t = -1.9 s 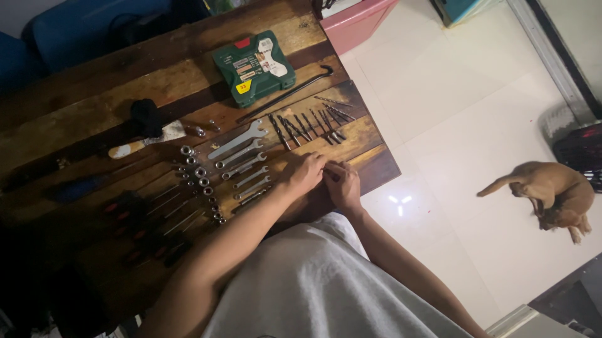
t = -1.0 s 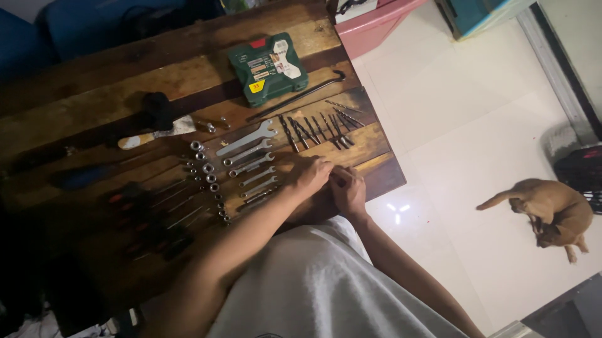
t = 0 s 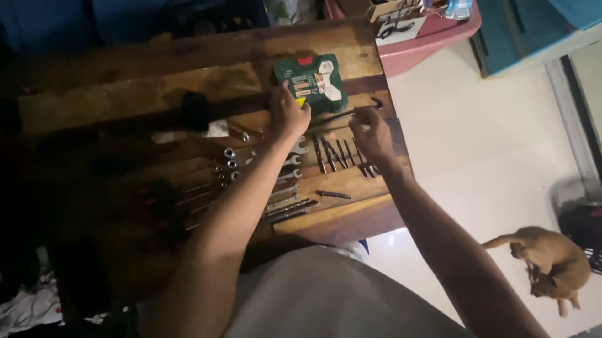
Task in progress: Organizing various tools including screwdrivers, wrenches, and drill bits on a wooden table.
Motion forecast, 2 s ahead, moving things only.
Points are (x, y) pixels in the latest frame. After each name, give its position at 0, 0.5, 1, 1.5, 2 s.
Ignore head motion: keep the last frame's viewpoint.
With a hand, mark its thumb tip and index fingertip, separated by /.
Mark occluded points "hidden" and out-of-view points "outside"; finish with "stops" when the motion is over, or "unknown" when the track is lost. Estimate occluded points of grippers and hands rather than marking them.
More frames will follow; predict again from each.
green plastic tool case: (310, 84) (310, 89) (311, 86) (357, 132) (372, 175)
left hand: (305, 100)/(290, 80) (301, 99)/(284, 101) (301, 97)/(293, 101) (346, 153)/(339, 138) (346, 158)/(343, 148)
right hand: (352, 120)/(357, 109) (336, 105)/(343, 97) (343, 101)/(350, 97) (378, 157)/(368, 155) (392, 179)/(384, 165)

